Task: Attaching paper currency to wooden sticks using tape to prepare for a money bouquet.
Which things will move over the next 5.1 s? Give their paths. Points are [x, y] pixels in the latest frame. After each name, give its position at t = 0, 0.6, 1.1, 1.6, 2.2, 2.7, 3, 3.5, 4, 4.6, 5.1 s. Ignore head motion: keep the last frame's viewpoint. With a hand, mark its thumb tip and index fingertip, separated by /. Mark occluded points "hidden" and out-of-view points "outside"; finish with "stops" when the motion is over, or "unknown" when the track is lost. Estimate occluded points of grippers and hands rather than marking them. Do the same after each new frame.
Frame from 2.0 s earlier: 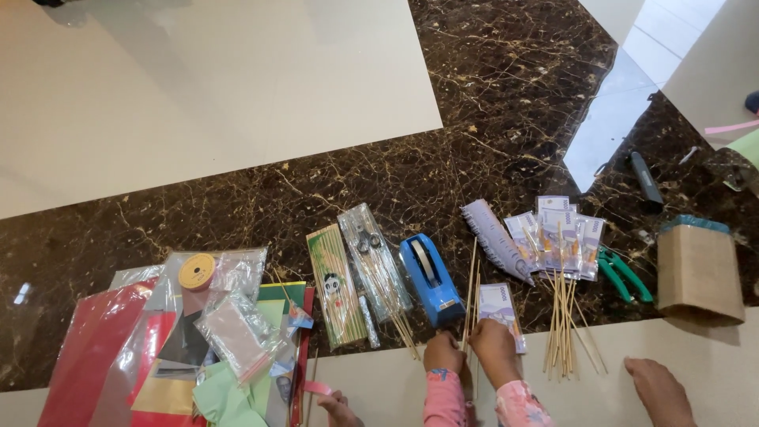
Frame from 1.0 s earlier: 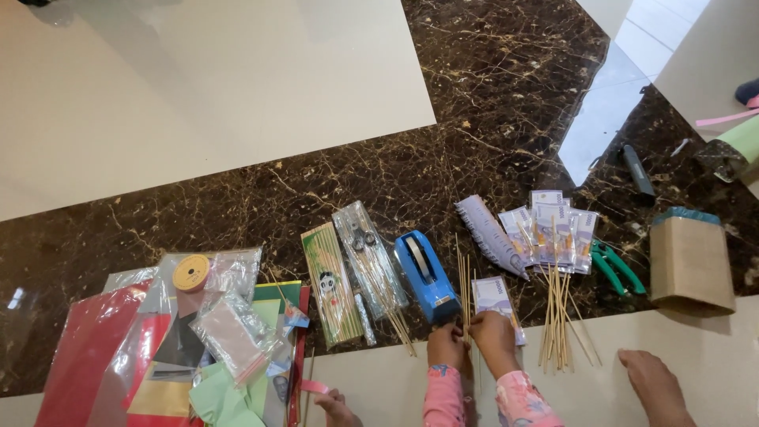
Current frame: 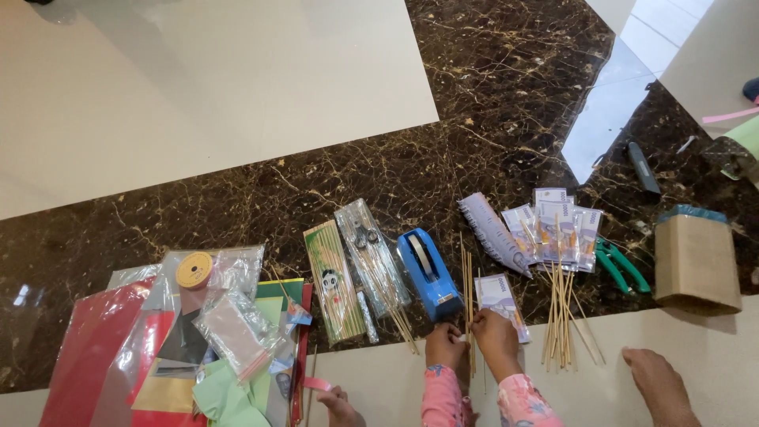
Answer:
long wooden skewer: [483, 329] [482, 325] [483, 326] [476, 315] [474, 311] [485, 304] [562, 292] [576, 295] [580, 303] [584, 313] [584, 313]
right hand: [472, 324]/[476, 322] [474, 323]/[474, 319] [483, 325]/[489, 331] [477, 314]/[480, 315] [474, 310]/[476, 313] [483, 301]/[484, 302] [563, 281]/[564, 284] [569, 273]/[573, 273] [549, 261]/[551, 260] [481, 310]/[483, 298] [488, 303]/[484, 295]

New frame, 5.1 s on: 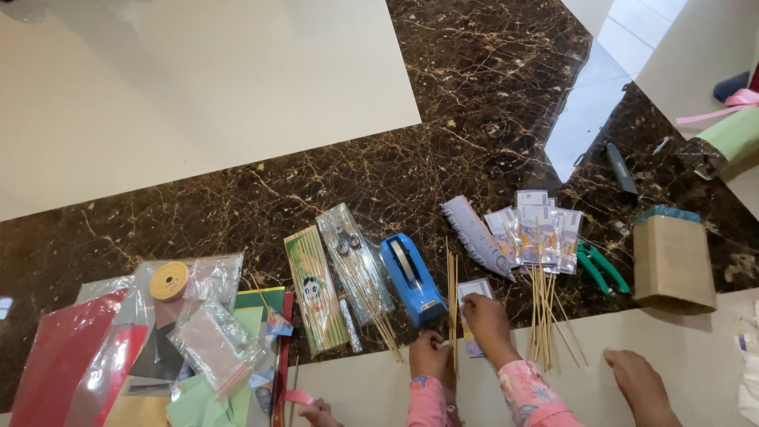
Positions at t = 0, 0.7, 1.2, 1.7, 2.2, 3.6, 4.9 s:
long wooden skewer: [563, 317] [563, 317] [563, 317] [563, 317] [563, 317] [552, 317] [554, 278]
small bunch of wooden skewers: [453, 308] [450, 307] [450, 307] [451, 302] [452, 303] [440, 319] [440, 319]
left hand: [447, 349]/[443, 344] [443, 347]/[444, 347] [441, 350]/[446, 348] [436, 336]/[445, 344] [436, 338]/[441, 348] [482, 356]/[477, 333] [472, 317]/[471, 318]
right hand: [468, 309]/[465, 300] [476, 317]/[494, 296] [483, 310]/[495, 292] [446, 332]/[443, 328] [449, 332]/[453, 331] [549, 311]/[546, 310] [560, 290]/[552, 290]

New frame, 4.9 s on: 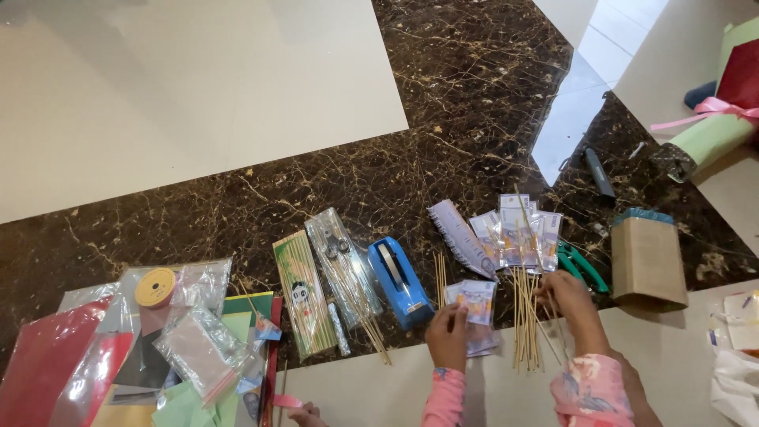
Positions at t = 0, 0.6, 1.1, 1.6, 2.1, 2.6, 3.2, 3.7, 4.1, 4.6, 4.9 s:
long wooden skewer: [543, 273] [435, 257] [406, 297] [404, 303] [402, 317] [381, 348] [393, 356] [410, 369] [402, 367] stops
purple banknote in a clear sleeve: [470, 304] [392, 258] [356, 273] [350, 282] [340, 287] [343, 297] [378, 308] [408, 329] [399, 330] stops
left hand: [464, 312]/[464, 314] [417, 287]/[394, 264] [367, 286]/[344, 272] [360, 290]/[346, 279] [348, 294]/[335, 283] [348, 303]/[340, 290] [378, 319]/[375, 300] [405, 338]/[406, 318] [398, 340]/[396, 322] stops
right hand: [548, 285]/[541, 285] [445, 269]/[435, 262] [431, 308]/[422, 301] [434, 317]/[425, 314] [423, 331]/[421, 338] [428, 303]/[427, 291] [420, 301]/[426, 301] [426, 302]/[426, 307] [427, 308]/[428, 315] [426, 315]/[430, 321] [430, 313]/[437, 319]

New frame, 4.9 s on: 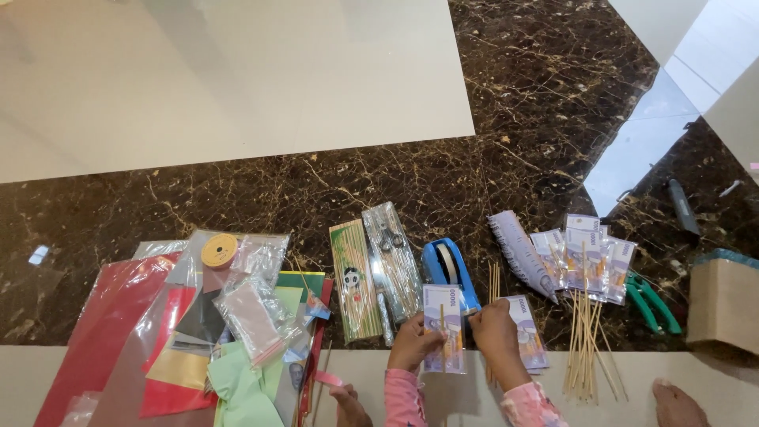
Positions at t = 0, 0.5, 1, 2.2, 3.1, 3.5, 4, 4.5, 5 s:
long wooden skewer: [444, 368] [454, 365] [467, 368] [468, 362] [443, 347] [437, 347] [436, 354] [442, 351] [448, 350]
purple banknote in a clear sleeve: [444, 329] [457, 324] [472, 324] [471, 318] [441, 303] [435, 300] [424, 295] [420, 289] [433, 288]
left hand: [440, 338]/[441, 319] [454, 336]/[455, 313] [467, 337]/[473, 316] [467, 332]/[467, 307] [443, 328]/[443, 322] [437, 324]/[436, 317] [429, 318]/[425, 304] [428, 322]/[423, 302] [438, 323]/[435, 306]
right hand: [474, 319]/[481, 327] [496, 302]/[494, 296] [483, 308]/[481, 280] [472, 295]/[487, 273] [471, 301]/[473, 302] [463, 303]/[469, 305] [471, 319]/[470, 326] [469, 321]/[470, 321] [480, 314]/[477, 301]

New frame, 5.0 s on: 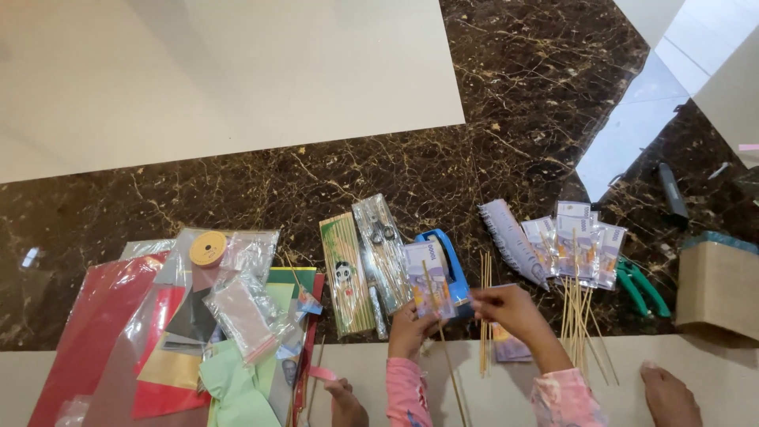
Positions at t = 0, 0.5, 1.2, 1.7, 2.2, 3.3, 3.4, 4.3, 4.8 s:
long wooden skewer: [445, 344] [461, 341] [461, 342] [464, 339] [461, 336] [578, 298] stops
purple banknote in a clear sleeve: [428, 282] [452, 279] [459, 280] [448, 276] [425, 268] [561, 244] stops
purple banknote in a clear sleeve: [511, 324] [511, 324] [511, 324] [511, 324] [511, 324] [514, 309] [519, 307] [527, 307] [532, 311]
left hand: [434, 318]/[430, 301] [457, 319]/[457, 306] [462, 319]/[463, 310] [448, 297]/[454, 294] [431, 291]/[438, 289] [481, 353]/[477, 346] [477, 354]/[476, 349] [480, 351]/[479, 347] [331, 381]/[357, 375]
right hand: [475, 308]/[472, 295] [463, 304]/[470, 275] [464, 300]/[478, 278] [457, 298]/[469, 279] [458, 340]/[461, 338] [504, 338]/[533, 311] [511, 336]/[534, 321] [527, 326]/[554, 303] [476, 342]/[483, 342]

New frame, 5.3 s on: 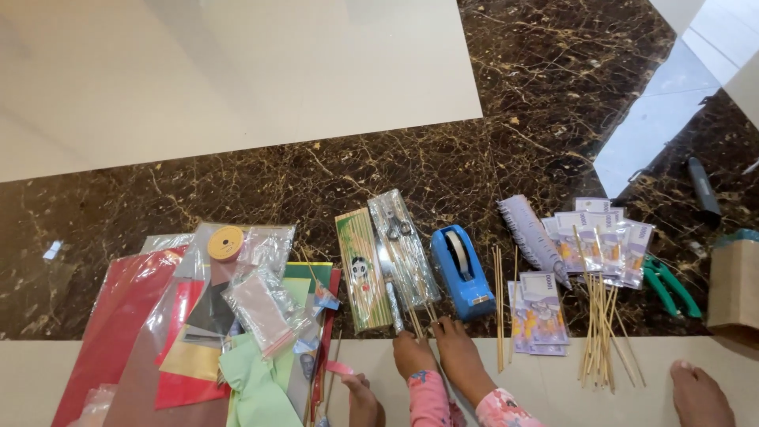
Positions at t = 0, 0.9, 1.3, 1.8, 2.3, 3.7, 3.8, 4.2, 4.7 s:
wooden skewer: [406, 285] [405, 283] [409, 283] [408, 287] [410, 283] [398, 301] stops
left hand: [422, 340]/[414, 339] [422, 337]/[418, 334] [433, 331]/[430, 318] [421, 340]/[423, 339] [423, 336]/[427, 339] [398, 369]/[402, 365] [400, 369]/[404, 361] [402, 370]/[403, 362] [396, 373]/[399, 363]
right hand: [443, 344]/[436, 323] [443, 331]/[444, 320] [438, 328]/[439, 314] [444, 332]/[446, 323] [452, 340]/[454, 342] [421, 353]/[421, 334] [421, 350]/[418, 331] [421, 338]/[418, 317] [418, 351]/[425, 339]

